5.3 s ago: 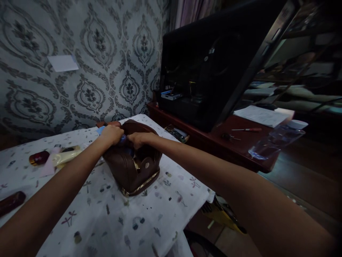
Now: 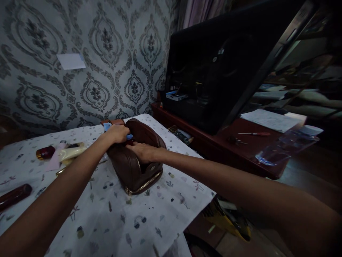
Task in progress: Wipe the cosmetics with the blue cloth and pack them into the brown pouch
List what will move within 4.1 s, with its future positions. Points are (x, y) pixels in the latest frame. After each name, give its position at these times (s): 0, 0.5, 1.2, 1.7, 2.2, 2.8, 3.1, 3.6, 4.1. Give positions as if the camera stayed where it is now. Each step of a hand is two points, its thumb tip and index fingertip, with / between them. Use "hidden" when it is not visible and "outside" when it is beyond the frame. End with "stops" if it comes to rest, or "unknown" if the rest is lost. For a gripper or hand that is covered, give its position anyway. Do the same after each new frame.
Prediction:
blue cloth: (108, 127) (127, 135) (110, 151) (109, 152) (124, 139) (111, 130) (111, 130) (121, 146) (120, 145)
left hand: (124, 138)/(127, 136) (129, 137)/(129, 139) (117, 150)/(120, 151) (117, 150)/(120, 150) (125, 144)/(128, 142) (130, 143)/(136, 143) (128, 144)/(136, 141) (128, 145)/(128, 147) (127, 146)/(126, 148)
right hand: (130, 161)/(126, 152) (133, 158)/(132, 148) (132, 161)/(135, 153) stops

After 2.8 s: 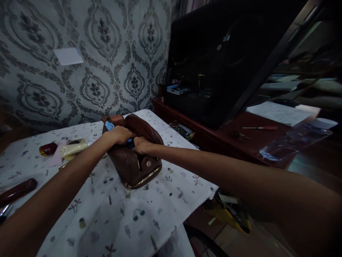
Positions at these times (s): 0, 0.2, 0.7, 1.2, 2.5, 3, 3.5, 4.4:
blue cloth: (110, 126) (109, 126) (118, 142) (117, 141) (126, 116) (96, 170) (96, 198) (71, 184)
left hand: (129, 140)/(135, 139) (127, 140)/(135, 137) (124, 141)/(125, 144) (124, 142)/(123, 144) (125, 120)/(126, 120) (101, 169)/(106, 167) (100, 195)/(105, 194) (63, 189)/(70, 182)

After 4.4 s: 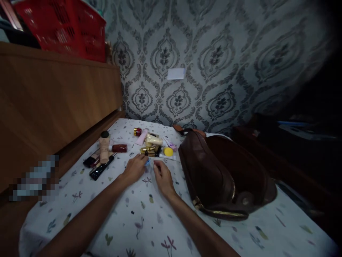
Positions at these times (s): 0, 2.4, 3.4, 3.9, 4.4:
blue cloth: (149, 164) hidden hidden (124, 137) (125, 138)
dark red bottle with white cap: (119, 148) (119, 148) (124, 140) (126, 136) (129, 137)
long beige tube: (104, 149) hidden (126, 155) stops
right hand: (154, 164)/(152, 162) (152, 171)/(148, 172) stops

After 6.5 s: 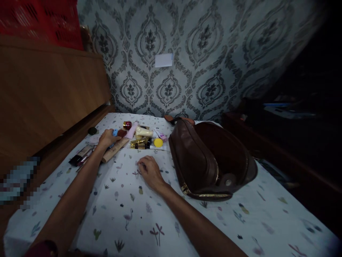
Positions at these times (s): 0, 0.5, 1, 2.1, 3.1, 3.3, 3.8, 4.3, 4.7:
blue cloth: (115, 133) (120, 134) (126, 136) (129, 143) (136, 149) (137, 151) (132, 146) (131, 145) (134, 153)
dark red bottle with white cap: (121, 133) hidden hidden (132, 153) hidden hidden (134, 157) (136, 161) (138, 165)
right hand: (140, 164)/(137, 166) (139, 167)/(136, 167) (138, 166)/(137, 165) (135, 165)/(140, 158) (142, 163)/(141, 161) (141, 163)/(140, 162) (140, 164)/(140, 157) (141, 167)/(141, 163) (145, 169)/(144, 166)

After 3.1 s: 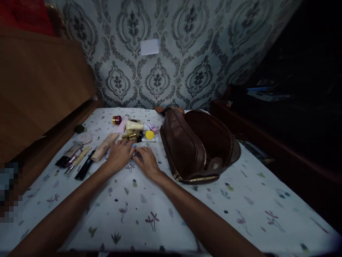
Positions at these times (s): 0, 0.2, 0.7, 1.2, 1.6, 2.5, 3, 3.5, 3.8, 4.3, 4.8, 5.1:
blue cloth: (127, 144) (129, 145) (123, 141) (122, 140) (126, 148) (129, 150) (125, 129) (128, 133) (128, 130) (131, 136) (133, 142) (135, 147)
dark red bottle with white cap: hidden hidden (127, 152) (130, 155) (133, 159) (133, 152) (124, 147) stops
cream tube with white cap: (135, 126) (135, 126) (135, 126) (135, 126) (135, 126) (135, 126) (135, 126) (136, 126) (135, 125) (145, 142) (145, 146) (144, 147)
left hand: (134, 146)/(134, 143) (132, 146)/(127, 141) (122, 143)/(123, 135) (123, 141)/(125, 137) (131, 150)/(131, 147) (131, 153)/(135, 147) (128, 127)/(124, 128) (133, 126)/(128, 128) (133, 126)/(129, 129) (145, 153)/(148, 151) (138, 147)/(141, 146) (139, 146)/(142, 142)
right hand: (134, 156)/(134, 154) (133, 157)/(133, 155) (133, 158)/(133, 151) (134, 160)/(134, 157) (138, 163)/(137, 160) (142, 160)/(137, 150) (141, 160)/(137, 158) (141, 160)/(138, 160) (141, 158)/(139, 152) (149, 142)/(146, 138) (147, 148)/(146, 140) (144, 152)/(145, 140)

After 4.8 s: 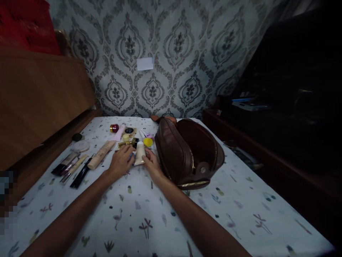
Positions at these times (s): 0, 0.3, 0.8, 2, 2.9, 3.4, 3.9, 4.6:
blue cloth: (129, 149) (130, 153) (126, 159) (132, 161) (140, 153) (141, 165) (136, 152) (142, 158)
cream tube with white cap: (140, 153) (139, 154) (135, 162) (135, 152) (142, 161) (147, 154) (142, 162) (148, 156)
left hand: (133, 154)/(136, 153) (134, 152)/(137, 149) (130, 148)/(133, 145) (129, 145)/(132, 149) (140, 155)/(141, 148) (138, 163)/(144, 162) (140, 155)/(139, 152) (141, 162)/(147, 160)
right hand: (141, 155)/(142, 147) (138, 159)/(140, 147) (134, 164)/(132, 151) (137, 154)/(133, 153) (141, 150)/(136, 151) (146, 147)/(142, 151) (143, 152)/(140, 152) (150, 145)/(143, 148)

